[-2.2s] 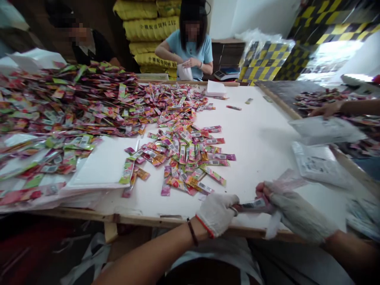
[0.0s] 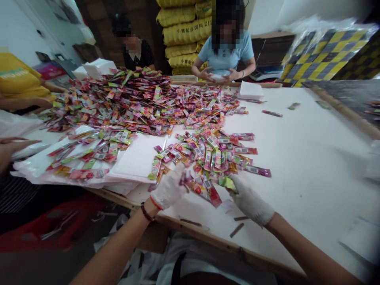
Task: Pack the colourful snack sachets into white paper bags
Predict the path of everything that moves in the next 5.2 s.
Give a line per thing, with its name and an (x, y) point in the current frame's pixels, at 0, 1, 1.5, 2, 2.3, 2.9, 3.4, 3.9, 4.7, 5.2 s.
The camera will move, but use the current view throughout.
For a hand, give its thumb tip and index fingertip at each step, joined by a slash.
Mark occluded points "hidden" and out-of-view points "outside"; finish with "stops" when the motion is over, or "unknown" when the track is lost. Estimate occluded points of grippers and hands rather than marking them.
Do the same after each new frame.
bunch of colourful snack sachets: (229, 184) (232, 160) (238, 171) (238, 172) (238, 172) (268, 177) (244, 176) (240, 160) (243, 151) (241, 142)
left hand: (187, 183)/(189, 175) (199, 166)/(199, 163) (192, 178)/(192, 176) (175, 178)/(172, 177) (175, 188)/(174, 187) (178, 169)/(183, 164) (204, 192)/(207, 191) (192, 191)/(195, 189) (183, 170)/(187, 169) (179, 148)/(184, 144)
right hand: (229, 189)/(224, 180) (234, 165)/(233, 162) (238, 175)/(238, 173) (241, 177)/(239, 176) (240, 178)/(239, 175) (271, 182)/(270, 180) (245, 183)/(246, 185) (243, 165)/(236, 158) (243, 156)/(243, 152) (237, 147)/(238, 143)

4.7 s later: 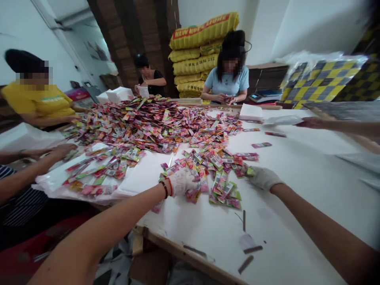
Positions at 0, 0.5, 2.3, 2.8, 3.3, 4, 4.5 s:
bunch of colourful snack sachets: (248, 171) (246, 162) (242, 218) (231, 229) (234, 221) (237, 226) (241, 205)
white paper bag: (144, 173) (144, 173) hidden (193, 199) (199, 193) (199, 191) (191, 199)
left hand: (188, 189)/(193, 188) (185, 166)/(190, 162) unknown
right hand: (249, 176)/(248, 172) (242, 167)/(243, 162) (237, 208)/(234, 212) (236, 237)/(231, 219) (231, 220)/(229, 217) (231, 218)/(227, 207) (260, 198)/(253, 194)

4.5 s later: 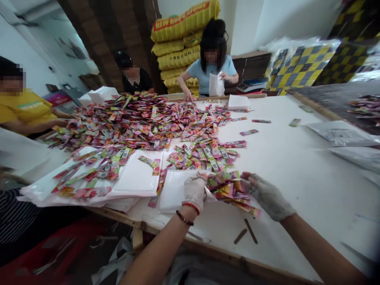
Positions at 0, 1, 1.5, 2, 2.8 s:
bunch of colourful snack sachets: (229, 189) (206, 147) hidden hidden hidden
white paper bag: (181, 190) (211, 158) (197, 200) (205, 199) (214, 187)
left hand: (210, 174)/(208, 178) (195, 140)/(190, 147) (221, 208)/(223, 211) (220, 205)/(222, 192) (221, 205)/(227, 194)
right hand: (245, 181)/(239, 178) (233, 133)/(233, 117) (233, 221)/(229, 224) (232, 240)/(231, 240) (249, 232)/(235, 226)

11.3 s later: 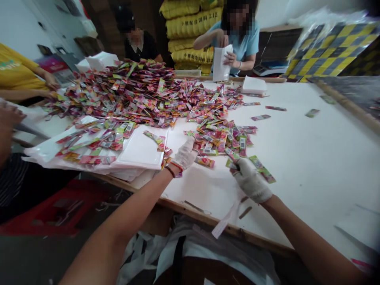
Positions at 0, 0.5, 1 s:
bunch of colourful snack sachets: (233, 164) (232, 152) (258, 159)
left hand: (200, 148)/(200, 142) (206, 153)/(210, 150) (209, 154)/(211, 151)
right hand: (234, 167)/(232, 164) (233, 154)/(233, 154) (256, 167)/(259, 166)

